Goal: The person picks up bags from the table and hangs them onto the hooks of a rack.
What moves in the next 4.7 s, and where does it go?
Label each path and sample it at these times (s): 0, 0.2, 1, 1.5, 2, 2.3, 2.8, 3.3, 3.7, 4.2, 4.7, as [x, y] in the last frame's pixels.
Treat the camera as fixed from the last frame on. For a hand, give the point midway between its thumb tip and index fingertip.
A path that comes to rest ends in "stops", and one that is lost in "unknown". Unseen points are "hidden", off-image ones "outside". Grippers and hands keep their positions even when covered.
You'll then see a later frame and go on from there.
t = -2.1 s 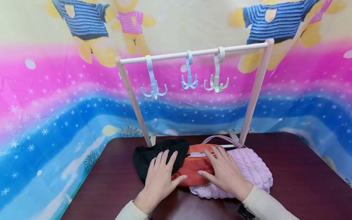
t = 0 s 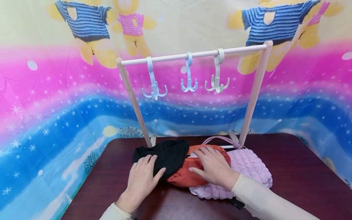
left hand: [162, 163] [160, 162] [155, 160] [152, 159] [148, 158] [146, 157] [142, 155] [140, 154] [139, 155] [138, 155] [138, 158]
right hand: [193, 161] [192, 160] [188, 159] [186, 158] [184, 156] [183, 155] [186, 155] stops

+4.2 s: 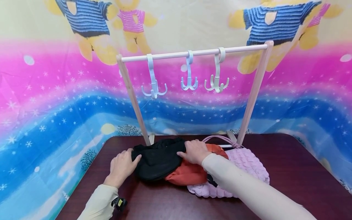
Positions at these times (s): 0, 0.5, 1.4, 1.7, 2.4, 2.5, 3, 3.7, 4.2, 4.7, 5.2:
left hand: [137, 154] [137, 156] [138, 161] [138, 160] [138, 160] [139, 160] [141, 161] [141, 165] [140, 164] [139, 162] [139, 160]

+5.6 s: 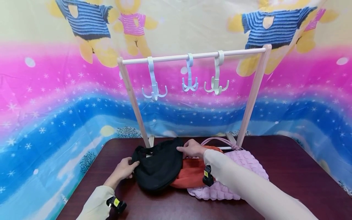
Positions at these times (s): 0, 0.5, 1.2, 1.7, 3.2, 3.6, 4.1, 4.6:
black crescent shoulder bag: [158, 167] [158, 168] [158, 172] [159, 177] stops
left hand: [138, 162] [137, 164] [136, 164] [139, 168] [139, 157] [141, 152] stops
right hand: [183, 153] [184, 155] [184, 158] [186, 165] [182, 141] [177, 138] [175, 142] [177, 144]

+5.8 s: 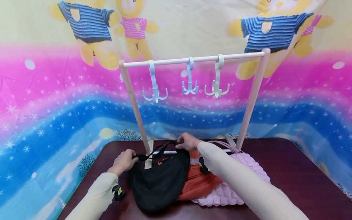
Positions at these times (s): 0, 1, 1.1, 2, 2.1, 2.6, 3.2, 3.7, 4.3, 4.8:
left hand: [138, 160] [137, 159] [137, 159] [137, 158] [137, 158] [137, 157] [137, 154] [138, 152] [139, 151] [139, 149]
right hand: [179, 148] [181, 147] [181, 147] [184, 147] [184, 147] [186, 149] [188, 148] [188, 147] stops

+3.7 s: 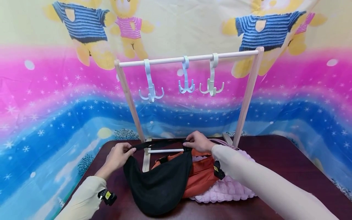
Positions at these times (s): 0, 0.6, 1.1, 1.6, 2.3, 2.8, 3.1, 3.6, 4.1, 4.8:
left hand: [136, 151] [137, 149] [137, 148] [137, 146] [138, 145] [138, 144] [137, 144] [136, 143] [136, 143] [134, 141]

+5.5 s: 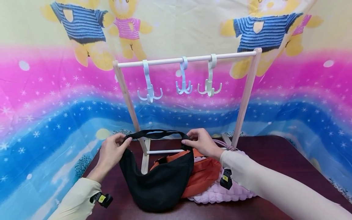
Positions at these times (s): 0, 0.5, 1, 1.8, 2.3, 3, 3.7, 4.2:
black crescent shoulder bag: [157, 184] [157, 182] [155, 180] [155, 177] [153, 173] [153, 169] [153, 165] [152, 160]
left hand: [131, 139] [131, 137] [130, 136] [128, 132] [126, 129] [124, 125] [123, 123] [123, 120]
right hand: [185, 141] [184, 140] [182, 138] [182, 133] [182, 129] [182, 125] [183, 122] [182, 120]

